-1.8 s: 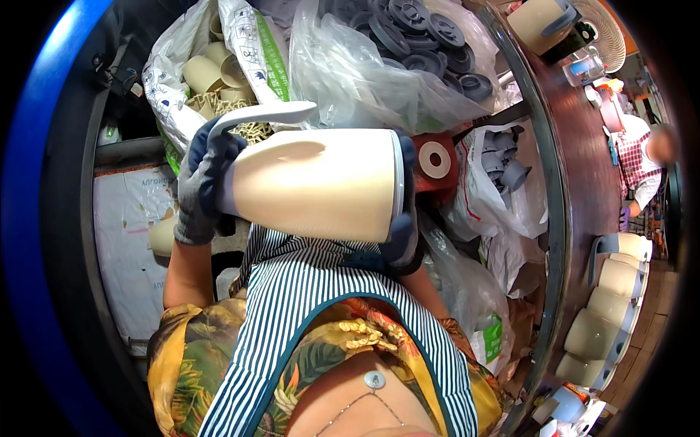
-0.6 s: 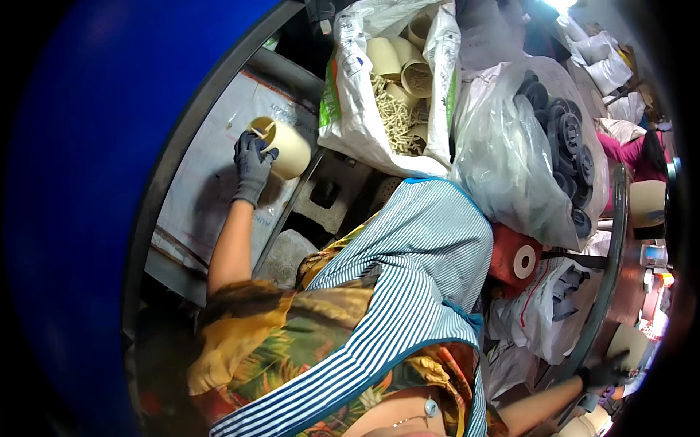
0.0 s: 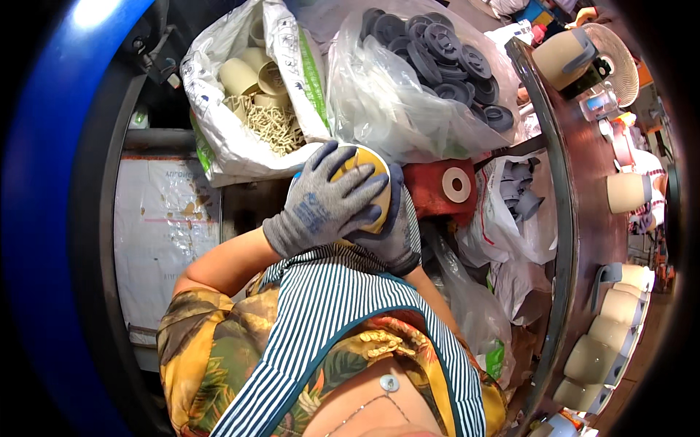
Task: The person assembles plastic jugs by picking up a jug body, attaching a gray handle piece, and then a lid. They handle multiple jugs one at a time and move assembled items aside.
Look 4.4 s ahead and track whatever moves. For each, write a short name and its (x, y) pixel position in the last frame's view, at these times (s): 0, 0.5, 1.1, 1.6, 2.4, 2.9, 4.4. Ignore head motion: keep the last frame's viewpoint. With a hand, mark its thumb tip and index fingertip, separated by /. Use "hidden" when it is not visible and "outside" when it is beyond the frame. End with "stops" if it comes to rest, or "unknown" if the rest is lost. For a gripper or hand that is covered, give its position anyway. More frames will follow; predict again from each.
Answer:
cream plastic jug body: (361, 191) (356, 192) (338, 195) (345, 214) (355, 220) (355, 218) (449, 187)
gray jug handle piece: hidden hidden (618, 272) (625, 244) (384, 151) (377, 154) (470, 162)
tan tape roll: (456, 185) (456, 185) (456, 185) (456, 185) (456, 185) (456, 185) (549, 201)
left hand: (372, 212)/(380, 180) (291, 105)/(300, 82) (325, 119)/(358, 123) (342, 154)/(365, 160) (340, 141)/(369, 151) (338, 126)/(375, 146) (460, 192)/(470, 141)
right hand: (342, 234)/(384, 170) (346, 235)/(387, 169) (604, 246)/(612, 251) (584, 271)/(595, 259) (431, 160)/(412, 155) (423, 164)/(411, 155) (544, 213)/(560, 205)

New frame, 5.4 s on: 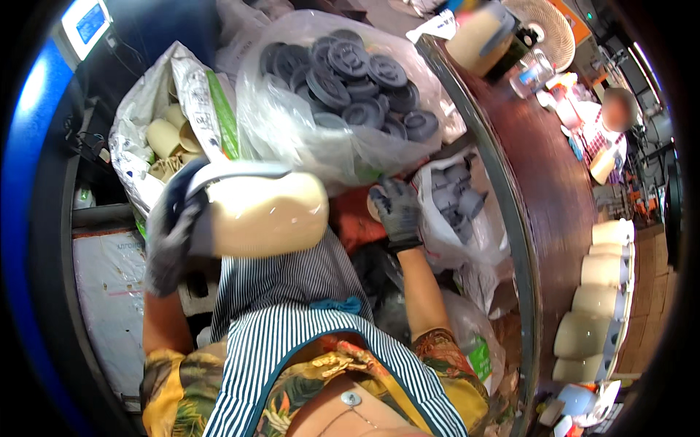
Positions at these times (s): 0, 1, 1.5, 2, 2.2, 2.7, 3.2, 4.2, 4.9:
cream plastic jug body: (266, 214) (246, 238) (250, 253) (258, 257) (244, 275) (564, 235) (597, 203) stops
gray jug handle piece: (202, 213) (188, 265) (183, 274) (180, 272) (198, 280) (614, 235) (616, 221) (619, 194) (619, 194)
round gray lid: hidden (338, 239) (313, 239) (332, 245) hidden hidden hidden hidden hidden
cream plastic jug body: hidden hidden hidden hidden hidden hidden hidden (144, 297) (242, 239)
gray jug handle piece: hidden hidden hidden hidden hidden hidden hidden (416, 266) (384, 200)
left hand: (200, 199)/(197, 162) (172, 237)/(176, 219) (177, 236)/(190, 221) (167, 235)/(174, 206) (205, 296)/(206, 238) (154, 218)/(162, 196) (158, 246)/(163, 243) (138, 299)/(134, 314) (182, 241)/(198, 228)
right hand: (375, 196)/(383, 178) (327, 260)/(339, 238) (317, 271)/(327, 222) (334, 272)/(331, 227) (343, 258)/(342, 217) (602, 241)/(602, 243) (406, 283)/(420, 278) (421, 295)/(431, 284) (358, 220)/(386, 189)

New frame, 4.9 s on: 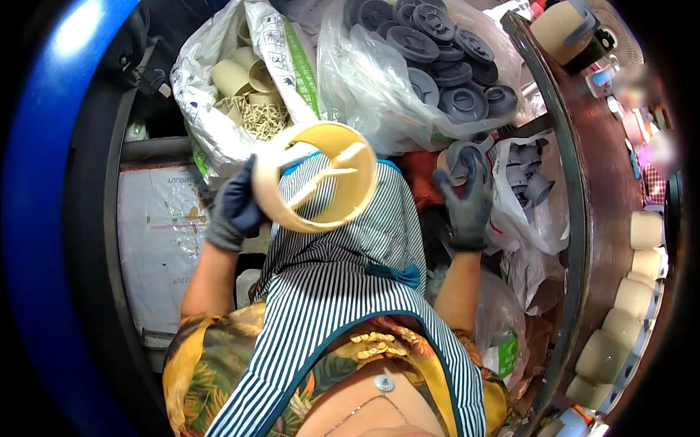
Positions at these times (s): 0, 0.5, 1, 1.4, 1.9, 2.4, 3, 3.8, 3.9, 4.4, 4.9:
cream plastic jug body: (315, 177) (338, 214) (361, 200) (352, 201) (348, 203) (361, 199) (347, 204) (347, 223) (345, 223) (344, 223) (348, 231)
gray jug handle piece: (464, 162) (464, 157) (464, 157) (464, 157) (464, 157) (464, 157) (464, 157) (376, 153) (373, 155) (372, 160) (372, 175)
left hand: (248, 172)/(268, 160) (347, 225)/(327, 149) (313, 184)/(346, 173) (340, 197)/(340, 163) (356, 234)/(348, 220) (292, 125)/(296, 103) (342, 160)/(363, 151) (333, 150)/(356, 155) (333, 150)/(354, 155) (335, 173)/(348, 151) (357, 185)/(363, 158)
right hand: (438, 175)/(468, 151) (369, 182)/(369, 183) (410, 152)/(379, 144) (368, 174)/(373, 156) (372, 195)/(370, 170) (409, 185)/(388, 165) (491, 153)/(486, 140) (416, 145)/(403, 155) (409, 148)/(399, 157) (410, 160)/(401, 164) (401, 173)/(404, 170)

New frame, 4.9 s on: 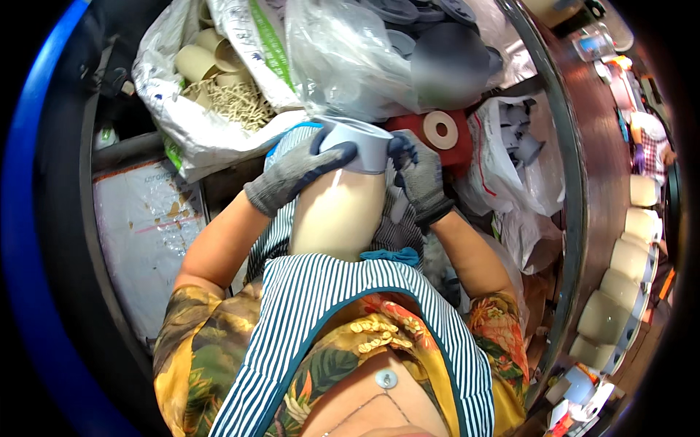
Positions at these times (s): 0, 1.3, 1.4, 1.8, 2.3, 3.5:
cream plastic jug body: (339, 210) (442, 126) (442, 126) (442, 126) (442, 126) (298, 125)
gray jug handle piece: (359, 145) (470, 108) (473, 109) (473, 109) (473, 109) (220, 155)
tan tape roll: (441, 130) (513, 107) (529, 161) (524, 141) (522, 131) (452, 128)
left hand: (343, 158)/(346, 128) (441, 104)/(446, 69) (494, 95)/(491, 59) (482, 41)/(485, 36) (473, 36)/(479, 31) (196, 131)/(213, 127)
right hand: (389, 141)/(391, 138) (521, 112)/(531, 94) (537, 163)/(545, 148) (528, 158)/(551, 137) (521, 144)/(534, 124) (421, 149)/(426, 133)

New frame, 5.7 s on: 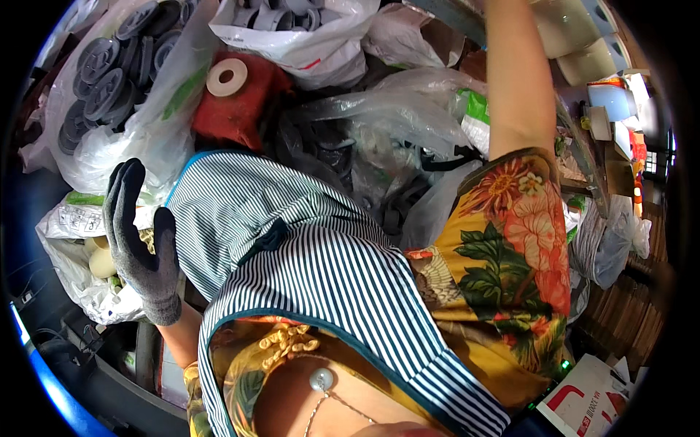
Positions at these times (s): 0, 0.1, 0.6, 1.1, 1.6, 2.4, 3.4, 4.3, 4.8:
gray jug handle piece: hidden hidden hidden hidden (235, 170) (120, 232) (44, 324) (97, 306) (106, 143)
cream plastic jug body: hidden hidden hidden hidden hidden hidden hidden (180, 338) (128, 362)
left hand: (153, 208)/(130, 170) (156, 209)/(136, 175) (179, 219)/(164, 197) (171, 257)/(159, 244) (243, 188)/(213, 142) (118, 256)/(124, 221) (158, 279)/(149, 272) (197, 326)/(206, 338) (171, 344)/(161, 329)

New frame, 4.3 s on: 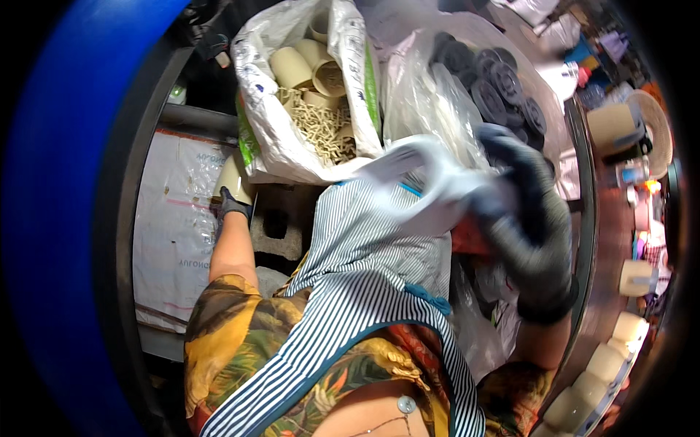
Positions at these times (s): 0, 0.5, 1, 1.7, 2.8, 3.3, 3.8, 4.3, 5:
gray jug handle piece: (421, 186) (509, 177) (525, 177) (525, 177) (523, 181) (454, 201) (447, 206) (435, 217) (546, 230)
cream plastic jug body: (235, 180) (295, 182) (524, 323) (509, 297) (529, 261) (553, 280) (496, 274) (540, 294) (555, 265)
tan tape roll: (499, 225) (499, 225) (499, 225) (499, 225) (499, 225) (499, 225) (499, 225) (499, 225) (522, 291)
left hand: (230, 182)/(216, 192) (241, 180)/(257, 166) (405, 286)/(437, 265) (422, 147)/(415, 178) (420, 203)/(434, 190) (417, 219)/(433, 183) (414, 210)/(438, 184) (430, 225)/(424, 205) (518, 248)/(537, 197)
right hand: (479, 200)/(470, 145) (454, 205)/(497, 160) (440, 284)/(428, 201) (409, 292)/(442, 230) (535, 205)/(539, 191) (480, 208)/(469, 207) (468, 210)/(461, 208) (461, 224)/(458, 209) (522, 291)/(528, 287)

